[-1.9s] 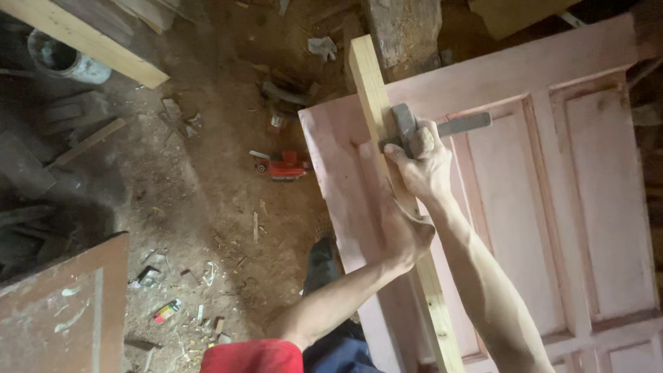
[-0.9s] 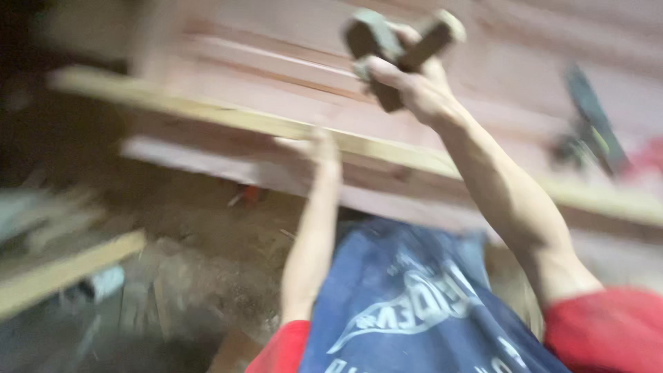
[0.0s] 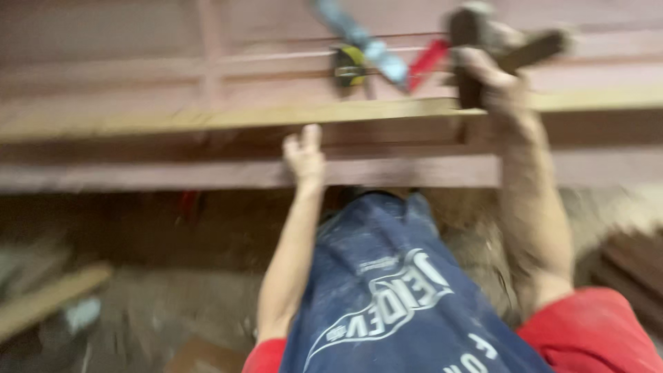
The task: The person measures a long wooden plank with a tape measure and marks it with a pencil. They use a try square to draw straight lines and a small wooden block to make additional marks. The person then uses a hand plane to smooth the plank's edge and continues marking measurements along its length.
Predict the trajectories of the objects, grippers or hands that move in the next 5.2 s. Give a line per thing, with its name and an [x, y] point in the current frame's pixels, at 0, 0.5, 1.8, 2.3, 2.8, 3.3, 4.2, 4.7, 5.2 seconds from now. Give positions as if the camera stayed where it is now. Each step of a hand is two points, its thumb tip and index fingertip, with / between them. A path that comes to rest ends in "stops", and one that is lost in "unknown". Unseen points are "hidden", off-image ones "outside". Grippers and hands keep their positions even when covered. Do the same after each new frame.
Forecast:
long wooden plank: [347, 112] [352, 98] [456, 99] [507, 95] [540, 101] [542, 87] outside outside outside
wooden marking gauge: [479, 50] [510, 89] [530, 74] [521, 73] [489, 73] [626, 0] outside outside outside
left hand: [313, 126]/[295, 133] [355, 205]/[353, 200] [392, 85]/[361, 112] [394, 77]/[369, 108] [399, 74]/[402, 84] [399, 70]/[380, 89] [608, 78]/[561, 115] [605, 79]/[563, 118] [603, 84]/[559, 117]
right hand: [469, 59]/[478, 32] [518, 92]/[505, 78] [544, 99]/[518, 71] [517, 103]/[496, 77] [499, 95]/[491, 74] [621, 18]/outside outside outside outside

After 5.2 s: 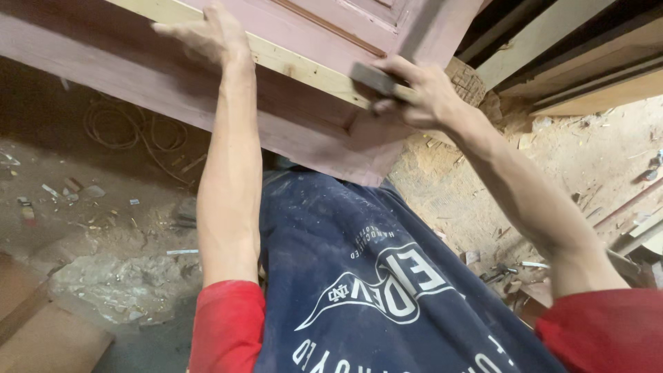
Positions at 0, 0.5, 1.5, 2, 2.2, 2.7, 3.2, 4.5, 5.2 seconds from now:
long wooden plank: [285, 62] [282, 66] [293, 63] outside outside outside outside outside [177, 9]
wooden marking gauge: [380, 81] [438, 109] [404, 68] outside outside stops
black pencil: outside outside outside outside outside outside outside [369, 174] [391, 163]
left hand: [208, 8]/[160, 28] [202, 12]/[153, 19] outside/[156, 20] [236, 19]/[196, 40] [260, 28]/[223, 41] outside outside [305, 79]/[328, 27] [315, 89]/[339, 60]
right hand: [371, 108]/[368, 66] [434, 140]/[437, 96] [404, 99]/[399, 58] [381, 14]/outside [423, 24]/outside outside outside [372, 147]/[380, 152] [403, 126]/[405, 130]

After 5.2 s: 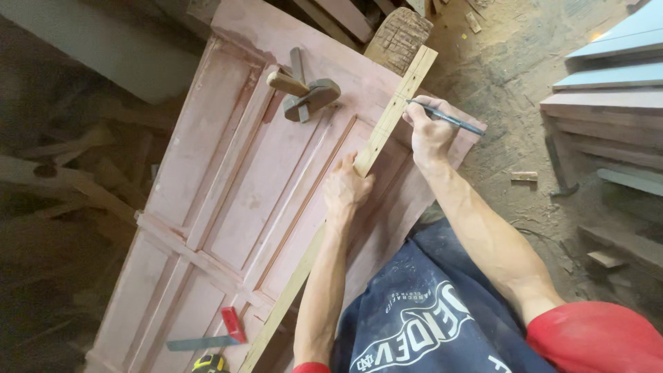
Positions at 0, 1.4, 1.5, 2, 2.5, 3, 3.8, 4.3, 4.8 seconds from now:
long wooden plank: [311, 254] [312, 252] [314, 251] [315, 245] [317, 247] [317, 247] [317, 250] [279, 314] [272, 314]
black pencil: [446, 117] [442, 115] [439, 127] [449, 98] [441, 106] [436, 111] [442, 95] [369, 156] [256, 303]
left hand: [372, 175]/[354, 152] [378, 173]/[360, 156] [378, 172]/[361, 156] [378, 172]/[361, 154] [381, 173]/[362, 156] [380, 173]/[362, 156] [380, 173]/[362, 155] [358, 173]/[340, 170] [246, 353]/[260, 369]
right hand: [414, 101]/[419, 99] [407, 113]/[411, 112] [406, 115]/[410, 114] [419, 89]/[422, 88] [409, 102]/[412, 101] [406, 104]/[409, 103] [412, 92]/[414, 92] [348, 162]/[348, 156] [266, 318]/[266, 313]

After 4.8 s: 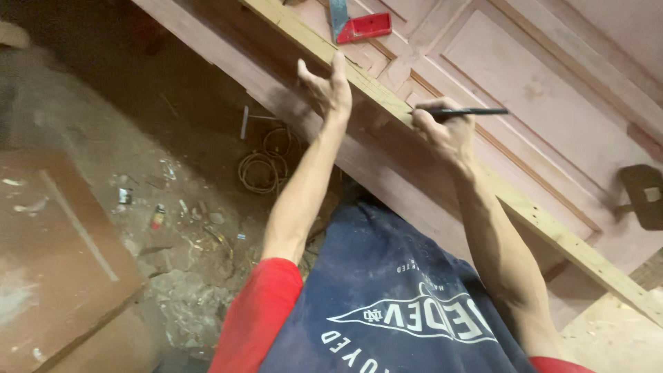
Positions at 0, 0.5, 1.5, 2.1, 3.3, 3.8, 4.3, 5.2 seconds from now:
long wooden plank: [378, 93] [367, 82] [366, 78] [385, 76] outside outside outside outside
black pencil: [460, 111] [420, 67] [413, 70] [447, 80] outside outside outside outside
left hand: [338, 51]/[296, 59] [333, 27]/[299, 46] [337, 28]/[306, 45] [364, 39]/[330, 57] outside outside outside outside
right hand: [419, 111]/[419, 108] [380, 75]/[383, 78] [376, 80]/[377, 82] [405, 88]/[406, 86] outside outside outside outside

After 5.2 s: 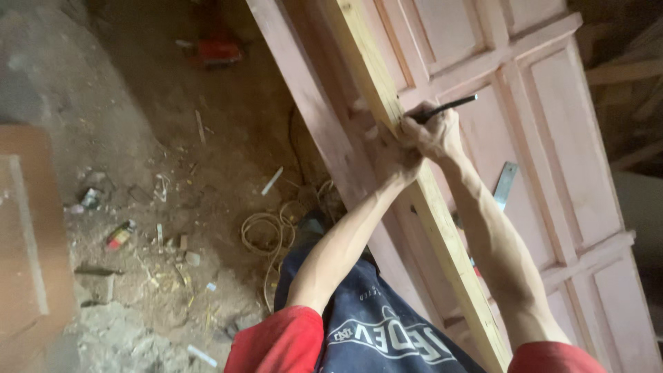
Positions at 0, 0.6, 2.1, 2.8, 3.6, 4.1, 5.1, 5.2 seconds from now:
long wooden plank: [430, 207] [385, 106] outside outside outside outside [387, 98] [388, 99]
black pencil: [442, 108] [436, 82] outside outside outside outside outside outside
left hand: [425, 133]/[384, 117] [415, 134]/[391, 104] outside outside outside outside [364, 50]/[347, 64] [377, 68]/[355, 78]
right hand: [408, 119]/[409, 117] [398, 82]/[397, 84] outside outside outside outside [352, 134]/[348, 131] [357, 149]/[353, 146]

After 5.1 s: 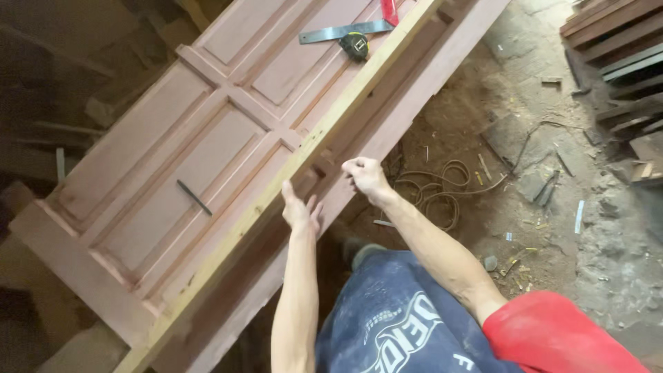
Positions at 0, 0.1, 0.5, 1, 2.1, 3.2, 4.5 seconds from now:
long wooden plank: [306, 152] [306, 151] [335, 116] [369, 95] [517, 12] outside outside
left hand: [285, 182]/[292, 194] [292, 168]/[299, 184] [300, 139]/[308, 155] [317, 163]/[311, 156] outside outside [618, 17]/[590, 19]
right hand: [345, 164]/[344, 168] [354, 155]/[352, 160] [364, 70]/[387, 74] [383, 85]/[391, 84] [531, 53]/[518, 61] outside [628, 36]/[626, 35]

